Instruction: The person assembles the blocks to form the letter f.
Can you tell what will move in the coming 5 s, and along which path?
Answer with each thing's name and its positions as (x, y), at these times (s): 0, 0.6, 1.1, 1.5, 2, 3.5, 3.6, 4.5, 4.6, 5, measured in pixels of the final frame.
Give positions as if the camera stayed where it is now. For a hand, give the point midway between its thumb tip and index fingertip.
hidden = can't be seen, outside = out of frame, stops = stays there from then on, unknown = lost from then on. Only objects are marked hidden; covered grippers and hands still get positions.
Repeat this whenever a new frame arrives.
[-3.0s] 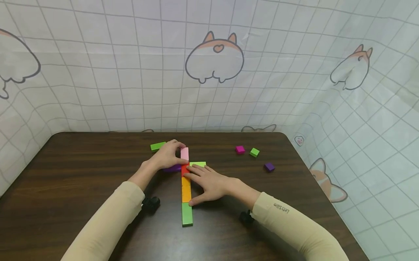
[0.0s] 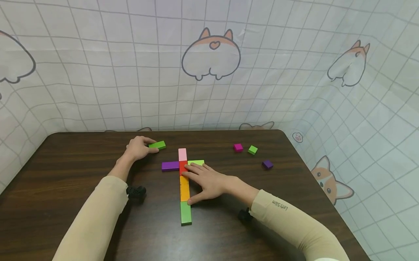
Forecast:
long green rectangular block: (157, 146) (161, 143) (169, 142) (176, 140) (182, 137) (190, 143) stops
left hand: (159, 145) (162, 142) (169, 142) (175, 141) (181, 139) (188, 142) (188, 143) (184, 141) (183, 142) (181, 146)

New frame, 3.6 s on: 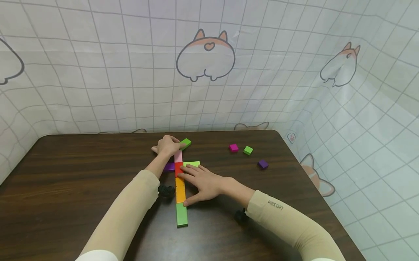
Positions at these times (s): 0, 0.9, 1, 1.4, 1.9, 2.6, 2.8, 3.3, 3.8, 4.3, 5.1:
small magenta block: (234, 148) (234, 148) (234, 148) (234, 148) (234, 148) (234, 148) (233, 148) (234, 149) (234, 149) (228, 147) (208, 140)
left hand: (183, 144) (179, 143) (179, 143) (177, 147) (177, 160) (183, 181) (183, 183) (184, 186) (184, 186) unknown

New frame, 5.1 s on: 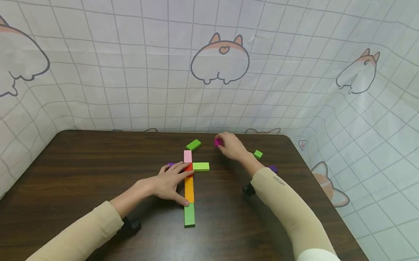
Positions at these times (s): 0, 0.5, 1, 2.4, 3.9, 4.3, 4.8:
small magenta block: (218, 142) (213, 138) (207, 137) (202, 137) stops
right hand: (216, 142) (210, 139) (205, 137) (202, 138) (227, 144) (238, 147) (252, 149)

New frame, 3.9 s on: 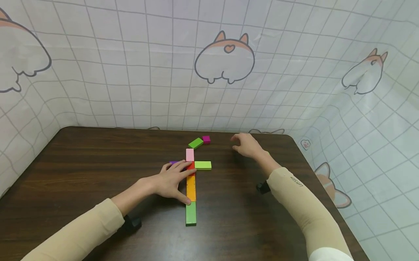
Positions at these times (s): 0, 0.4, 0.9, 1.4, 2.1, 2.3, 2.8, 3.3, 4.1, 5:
small green block: (261, 154) (261, 154) (261, 154) (262, 154) (259, 151) (255, 151) (242, 146) (231, 143) (219, 139) (215, 138)
right hand: (230, 144) (242, 147) (255, 149) (258, 154) (256, 152) (253, 150) (240, 146) (229, 144) (218, 139) (214, 138)

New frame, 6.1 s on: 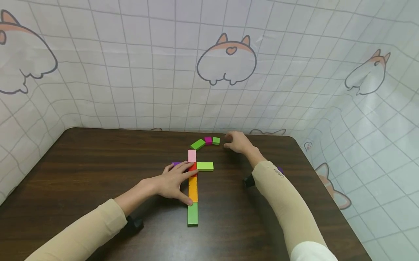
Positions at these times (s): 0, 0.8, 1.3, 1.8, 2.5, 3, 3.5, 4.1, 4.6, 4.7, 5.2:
small dark purple block: (280, 170) (280, 170) (280, 170) (280, 170) (275, 169) (270, 161) (263, 154) (250, 146) (239, 142) (237, 142) (228, 140)
right hand: (223, 141) (250, 141) (266, 151) (272, 163) (272, 169) (267, 160) (259, 153) (246, 147) (236, 143) (234, 142) (226, 140)

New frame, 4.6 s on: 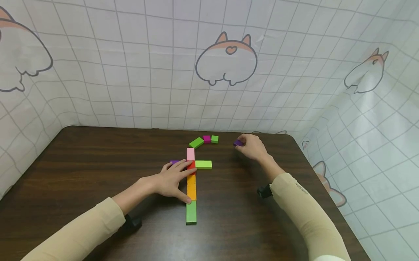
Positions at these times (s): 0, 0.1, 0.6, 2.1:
small dark purple block: (238, 143) (235, 143) (227, 141) hidden
right hand: (235, 143) (233, 143) (225, 140) unknown

